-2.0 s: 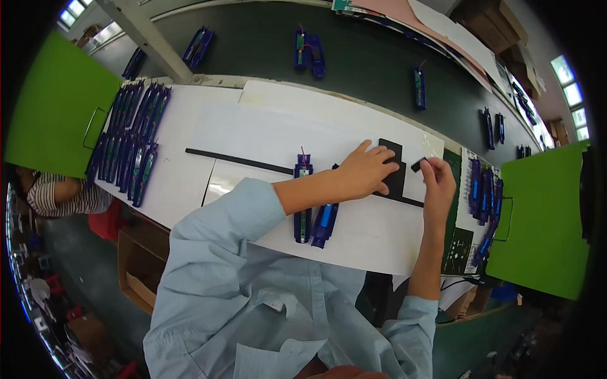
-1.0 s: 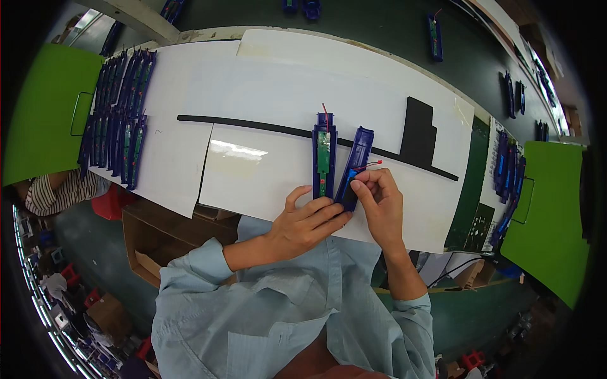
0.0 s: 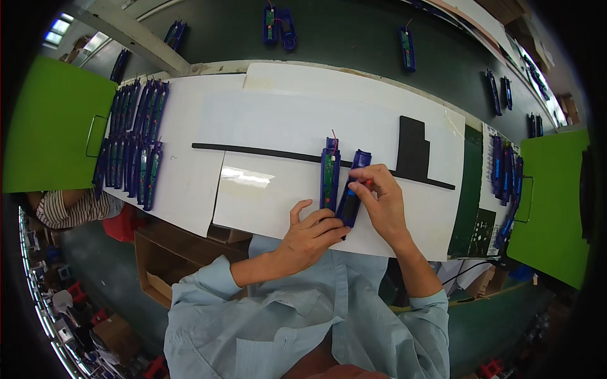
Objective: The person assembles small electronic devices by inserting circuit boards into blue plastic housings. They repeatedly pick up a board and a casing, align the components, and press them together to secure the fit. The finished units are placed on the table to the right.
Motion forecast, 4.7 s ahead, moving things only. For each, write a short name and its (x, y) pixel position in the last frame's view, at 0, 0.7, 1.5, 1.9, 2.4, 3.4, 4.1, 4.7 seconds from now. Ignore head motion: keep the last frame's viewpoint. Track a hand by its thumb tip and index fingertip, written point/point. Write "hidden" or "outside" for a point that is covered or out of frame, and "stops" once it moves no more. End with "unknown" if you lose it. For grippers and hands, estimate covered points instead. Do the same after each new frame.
blue housing with green circuit board: (330, 177) (323, 181) (322, 181) (328, 185) (329, 182) (326, 180) (322, 178) (318, 169)
blue housing with battery: (354, 189) (349, 195) (341, 198) (345, 199) (341, 201) (335, 199) (332, 193) (332, 190)
small black foam pad: (349, 206) (352, 210) hidden hidden hidden hidden hidden (329, 203)
left hand: (336, 239)/(346, 230) (338, 185)/(340, 176) (319, 208)/(321, 195) (324, 210)/(326, 201) (327, 237)/(330, 219) (326, 237)/(331, 222) (327, 238)/(329, 221) (317, 236)/(325, 220)
right hand: (353, 185)/(351, 174) (346, 189)/(348, 176) (332, 200)/(331, 192) (335, 199)/(334, 191) (336, 197)/(338, 192) (334, 196)/(336, 195) (332, 200)/(333, 199) (340, 231)/(347, 186)

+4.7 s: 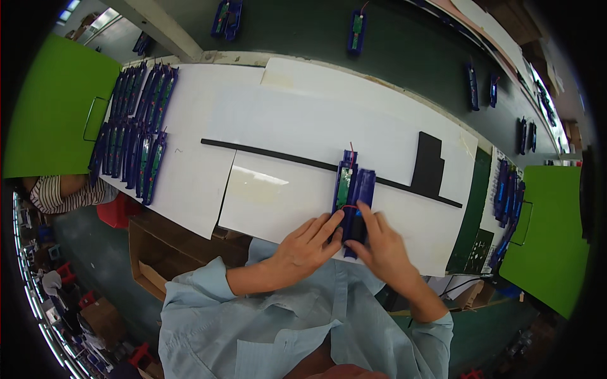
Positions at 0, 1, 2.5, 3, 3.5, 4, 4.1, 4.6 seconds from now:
blue housing with green circuit board: (345, 188) (376, 48) stops
blue housing with battery: (359, 212) (328, 31) stops
blue housing with green circuit board: (356, 31) (346, 25) (338, 180) (339, 183) (340, 184) (340, 184) (340, 184) (337, 187)
blue housing with battery: (493, 92) (488, 87) (352, 210) (361, 200) (363, 200) (362, 200) (362, 200) (352, 211)
small black foam pad: (358, 227) (430, 46) (430, 46) hidden hidden hidden hidden hidden
small black foam pad: hidden hidden (442, 177) (360, 219) (358, 220) (359, 216) (358, 216) (350, 224)
left hand: (326, 246)/(336, 231) (341, 56)/(343, 49) (410, 197)/(426, 176) (343, 251)/(354, 240) (342, 251)/(352, 240) (341, 250)/(352, 241) (341, 251)/(352, 241) (345, 194)/(355, 188)
right hand: (349, 243)/(362, 199) (478, 100)/(485, 94) (442, 178)/(447, 174) (365, 212)/(367, 210) (358, 213)/(366, 208) (368, 197)/(376, 185) (368, 191)/(372, 183) (356, 200)/(359, 194)

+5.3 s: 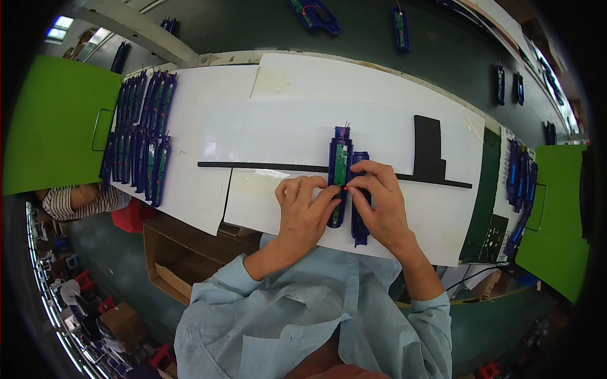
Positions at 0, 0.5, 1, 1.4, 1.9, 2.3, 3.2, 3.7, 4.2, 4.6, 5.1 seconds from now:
blue housing with green circuit board: (339, 176) (339, 178) (342, 177) (341, 176) (338, 172) (334, 170) (329, 173) (382, 32) (385, 12) stops
blue housing with battery: (360, 199) (355, 202) (351, 203) (350, 200) (345, 196) (341, 194) (344, 196) (400, 55) (403, 29) stops
blue housing with green circuit board: (500, 84) (500, 84) (500, 84) (500, 84) (500, 84) (500, 84) (500, 84) (500, 84) (500, 84) (463, 43) (378, 139)
blue housing with battery: (519, 89) (519, 89) (519, 89) (519, 89) (519, 89) (519, 89) (519, 89) (519, 89) (498, 66) (465, 146) (380, 194)
small black foam pad: hidden hidden hidden hidden hidden hidden (342, 216) (403, 57) (404, 32) stops
left hand: (334, 200)/(336, 188) (336, 201)/(338, 192) (335, 231)/(342, 216) (335, 230)/(342, 218) (336, 229)/(343, 216) (333, 230)/(341, 216) (328, 230)/(338, 216) (366, 76)/(374, 63) (368, 176)/(386, 152) (444, 76)/(451, 69) (346, 199)/(356, 190)
right hand: (353, 190)/(353, 184) (346, 194)/(346, 186) (345, 190)/(348, 187) (346, 187)/(349, 188) (349, 192)/(342, 186) (348, 197)/(339, 184) (355, 231)/(359, 194) (392, 77)/(392, 54) (485, 76)/(492, 69) (439, 199)/(454, 184) (368, 238)/(374, 221)

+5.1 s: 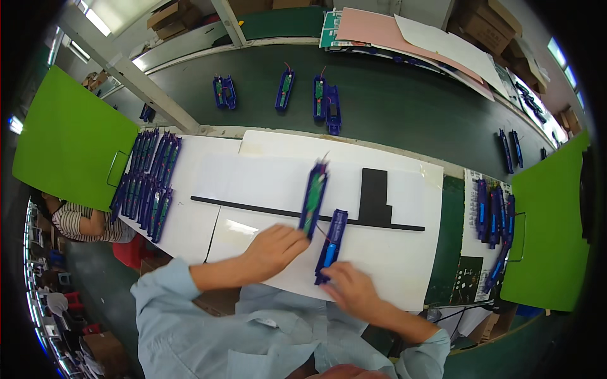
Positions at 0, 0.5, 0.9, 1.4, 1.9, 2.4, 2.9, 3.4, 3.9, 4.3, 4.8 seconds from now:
blue housing with green circuit board: (313, 199) (295, 222) (295, 222) (295, 222) (295, 222) (295, 222) (295, 221) (292, 219) (290, 221) stops
blue housing with battery: (331, 246) (334, 249) (334, 249) (334, 243) (338, 244) (335, 244) (330, 249) (320, 251) (309, 245) (304, 247) (301, 246)
small black foam pad: hidden (389, 213) (391, 213) (339, 260) (329, 259) (323, 257) (320, 260) (311, 261) hidden hidden hidden
left hand: (300, 249)/(307, 242) (369, 215)/(375, 198) (375, 221)/(382, 201) (322, 288)/(329, 278) (323, 291)/(332, 281) (321, 290)/(331, 281) (309, 230)/(311, 223) (317, 247)/(310, 244) (302, 255)/(299, 245) (295, 255)/(297, 240) (300, 242)/(300, 235)
right hand: (324, 284)/(326, 269) (400, 201)/(402, 183) (390, 214)/(396, 198) (348, 255)/(351, 240) (337, 256)/(341, 239) (334, 241)/(336, 223) (325, 237)/(326, 228) (321, 242)/(321, 240) (307, 245)/(303, 238) (310, 243)/(306, 235) (313, 240)/(308, 232)

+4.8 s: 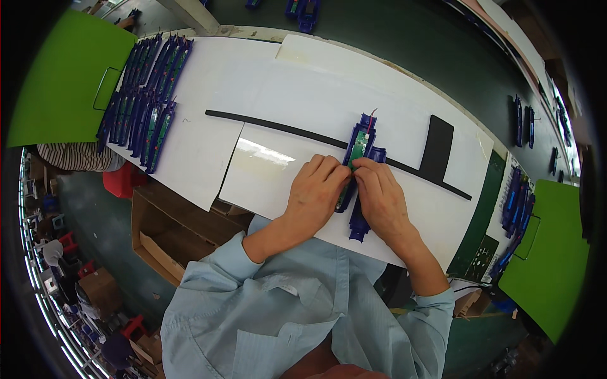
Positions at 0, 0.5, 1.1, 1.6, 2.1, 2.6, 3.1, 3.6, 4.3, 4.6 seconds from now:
blue housing with green circuit board: (355, 161) (357, 162) (358, 161) (358, 160) (360, 160) (399, 99) (392, 24) stops
blue housing with battery: (366, 194) (369, 195) (369, 194) (370, 191) (374, 186) (423, 139) (418, 33) stops
blue housing with green circuit board: (518, 120) (518, 120) (518, 120) (518, 120) (518, 120) (518, 120) (518, 120) (507, 68) (339, 201) (333, 208)
blue housing with battery: (530, 126) (530, 126) (530, 126) (530, 126) (530, 126) (530, 126) (516, 101) (489, 81) (385, 193) (353, 208)
small black foam pad: hidden (365, 209) hidden hidden (370, 205) (418, 144) (419, 41) stops
left hand: (343, 181)/(347, 174) (347, 218)/(351, 196) (348, 222)/(351, 203) (348, 222)/(351, 202) (346, 222)/(350, 193) (374, 153)/(376, 136) (372, 178)/(393, 164) (365, 165)/(388, 157) (355, 165)/(357, 149) (357, 165)/(367, 136)
right hand: (360, 182)/(358, 172) (361, 179)/(362, 172) (360, 175)/(361, 175) (358, 181)/(357, 177) (356, 229)/(382, 184) (405, 155)/(404, 120) (509, 102)/(523, 98) (483, 90)/(500, 82) (367, 221)/(399, 185) (361, 229)/(378, 206)

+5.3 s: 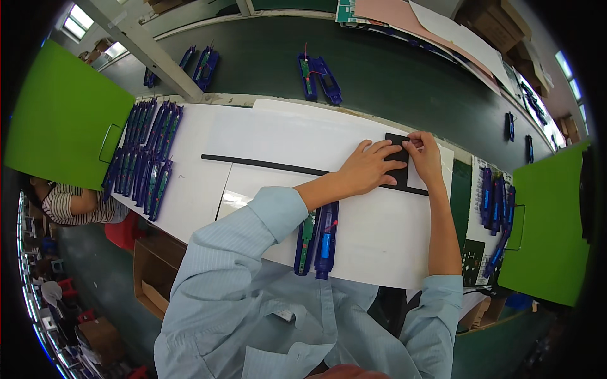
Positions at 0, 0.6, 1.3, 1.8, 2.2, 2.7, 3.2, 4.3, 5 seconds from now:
blue housing with green circuit board: (306, 237) (306, 237) (313, 224) (314, 225) (310, 232) (307, 233) (310, 230) (313, 228) (315, 228)
small black foam pad: (405, 143) (412, 153) (331, 250) (331, 247) (327, 251) (325, 251) hidden hidden hidden
left hand: (394, 185)/(402, 166) (390, 179)/(398, 160) (323, 281)/(332, 271) (324, 281)/(332, 271) (315, 235)/(327, 225) (313, 235)/(311, 229) (305, 260)/(305, 250) (312, 279)/(313, 260) (311, 277)/(313, 260)
right hand: (405, 142)/(410, 137) (413, 155)/(417, 152) (334, 243)/(335, 240) (335, 235)/(340, 227) (325, 229)/(326, 224) (322, 234)/(321, 228) (316, 237)/(315, 232) (314, 239)/(316, 237) (316, 243)/(313, 241)

